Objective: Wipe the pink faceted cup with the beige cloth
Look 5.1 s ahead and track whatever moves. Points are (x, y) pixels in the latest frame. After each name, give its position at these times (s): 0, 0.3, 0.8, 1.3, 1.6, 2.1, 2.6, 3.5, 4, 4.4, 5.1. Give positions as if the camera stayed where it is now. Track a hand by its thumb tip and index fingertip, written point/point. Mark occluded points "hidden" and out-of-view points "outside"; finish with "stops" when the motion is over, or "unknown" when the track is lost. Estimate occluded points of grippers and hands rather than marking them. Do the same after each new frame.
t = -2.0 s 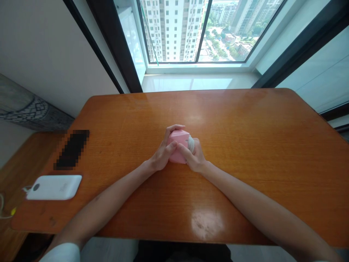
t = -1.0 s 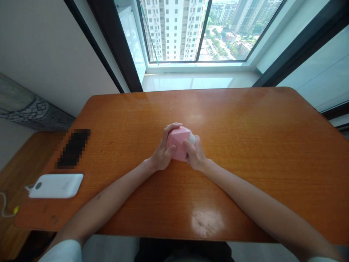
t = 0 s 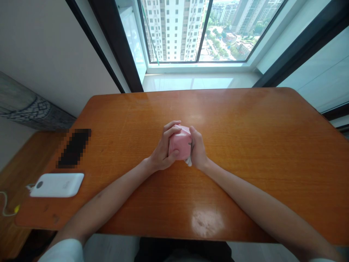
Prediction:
beige cloth: (189, 159) (191, 155) (197, 149) (199, 149) (198, 150) (194, 157) (193, 141) (194, 138) (192, 138) (192, 139) (191, 142)
left hand: (179, 156)/(180, 129) (179, 159)/(181, 126) (183, 162)/(185, 132) (181, 157)/(185, 131) (182, 162)/(185, 134) (184, 166)/(181, 125) (181, 161)/(177, 131) (185, 168)/(184, 134) (182, 171)/(182, 131) (186, 166)/(183, 133) (184, 150)/(182, 132)
right hand: (191, 124)/(179, 139) (189, 129)/(186, 149) (204, 115)/(177, 132) (205, 111)/(177, 130) (204, 114)/(178, 132) (194, 125)/(187, 145) (180, 142)/(185, 151) (185, 135)/(183, 147) (182, 136)/(185, 148) (183, 139)/(184, 149) (179, 142)/(186, 152)

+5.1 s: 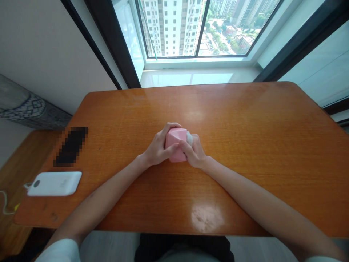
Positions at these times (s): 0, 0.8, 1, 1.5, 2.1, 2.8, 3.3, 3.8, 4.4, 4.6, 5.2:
beige cloth: (189, 138) (189, 136) (187, 130) (191, 134) (190, 138) (189, 139) (190, 133) (189, 140) (188, 144) stops
left hand: (182, 147)/(181, 129) (179, 136)/(182, 130) (185, 159)/(183, 128) (182, 135)/(182, 129) (181, 139)/(181, 129) (179, 136)/(182, 130) (182, 151)/(185, 132) (177, 149)/(180, 125) (176, 133)/(183, 132) (176, 128)/(182, 133) (175, 127)/(181, 133)
right hand: (177, 139)/(184, 149) (180, 138)/(184, 149) (183, 129)/(182, 143) (181, 134)/(184, 147) (178, 141)/(185, 150) (176, 142)/(185, 151) (180, 132)/(181, 145) (177, 141)/(185, 151) (174, 151)/(186, 156) (172, 151)/(185, 155) (172, 148)/(186, 155)

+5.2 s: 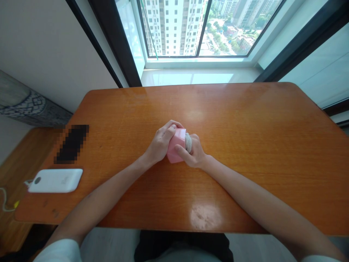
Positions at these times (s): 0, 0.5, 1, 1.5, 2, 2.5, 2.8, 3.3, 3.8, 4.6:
pink faceted cup: (176, 145) (176, 145) (176, 144) (177, 142) (183, 138) (184, 137) (182, 139) (180, 139) (178, 141) (177, 140)
beige cloth: (188, 143) (188, 142) (188, 141) (190, 136) (192, 154) (192, 154) (191, 154) (193, 132) (191, 133) (190, 134)
left hand: (177, 125)/(182, 132) (175, 124)/(182, 131) (175, 122)/(185, 127) (167, 120)/(171, 115) (177, 143)/(184, 121) (179, 155)/(185, 123) (183, 158)/(181, 121) (182, 160)/(179, 118) (183, 156)/(179, 125) (181, 156)/(179, 123)
right hand: (173, 147)/(186, 154) (173, 146)/(186, 154) (174, 143)/(186, 151) (176, 136)/(184, 147) (184, 124)/(185, 139) (187, 122)/(186, 139) (187, 125)/(183, 140) (180, 129)/(185, 143) (180, 133)/(181, 143) (178, 135)/(183, 146)

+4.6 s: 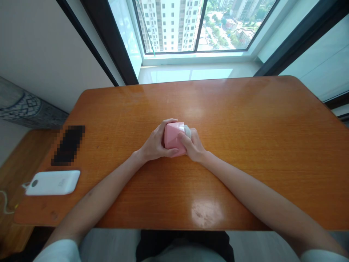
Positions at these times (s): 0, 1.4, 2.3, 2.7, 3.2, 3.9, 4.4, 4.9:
left hand: (179, 155)/(176, 121) (181, 162)/(178, 123) (182, 159)/(178, 124) (182, 160)/(181, 126) (182, 161)/(177, 121) (182, 160)/(181, 126) (180, 162)/(175, 119) (181, 155)/(176, 123)
right hand: (175, 133)/(181, 144) (178, 125)/(181, 141) (174, 136)/(181, 144) (176, 127)/(180, 140) (176, 127)/(180, 140) (176, 126)/(178, 139) (176, 129)/(180, 141) (172, 138)/(183, 146)

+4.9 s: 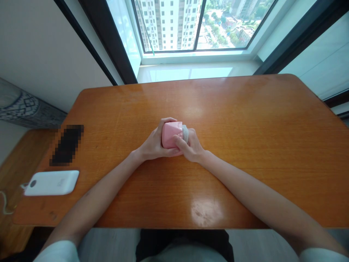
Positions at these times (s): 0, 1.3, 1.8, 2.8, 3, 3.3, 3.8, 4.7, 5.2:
left hand: (180, 155)/(175, 122) (179, 163)/(174, 120) (179, 157)/(174, 119) (181, 158)/(176, 124) (180, 155)/(174, 119) (182, 157)/(180, 127) (180, 159)/(180, 128) (176, 156)/(174, 121) (177, 153)/(175, 122)
right hand: (171, 137)/(182, 146) (172, 134)/(181, 145) (172, 136)/(179, 144) (172, 140)/(179, 144) (173, 135)/(179, 142) (175, 131)/(178, 140) (176, 127)/(178, 139) (171, 140)/(179, 146) (170, 141)/(179, 146)

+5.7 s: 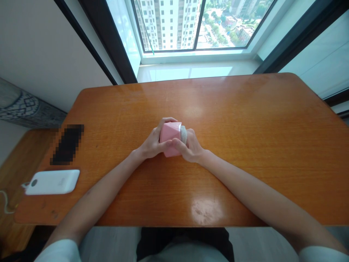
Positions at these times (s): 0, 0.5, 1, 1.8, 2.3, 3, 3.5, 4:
beige cloth: (184, 135) (184, 133) (185, 132) (187, 125) stops
left hand: (175, 146)/(176, 123) (180, 155)/(176, 121) (180, 158)/(175, 122) (180, 157)/(176, 122) (179, 161)/(175, 118) (181, 157)/(178, 123) stops
right hand: (170, 141)/(179, 146) (172, 139)/(179, 145) (173, 138)/(179, 144) (176, 123)/(179, 137) (174, 127)/(180, 140) (174, 126)/(179, 138) (174, 128)/(182, 141) (177, 124)/(181, 138)

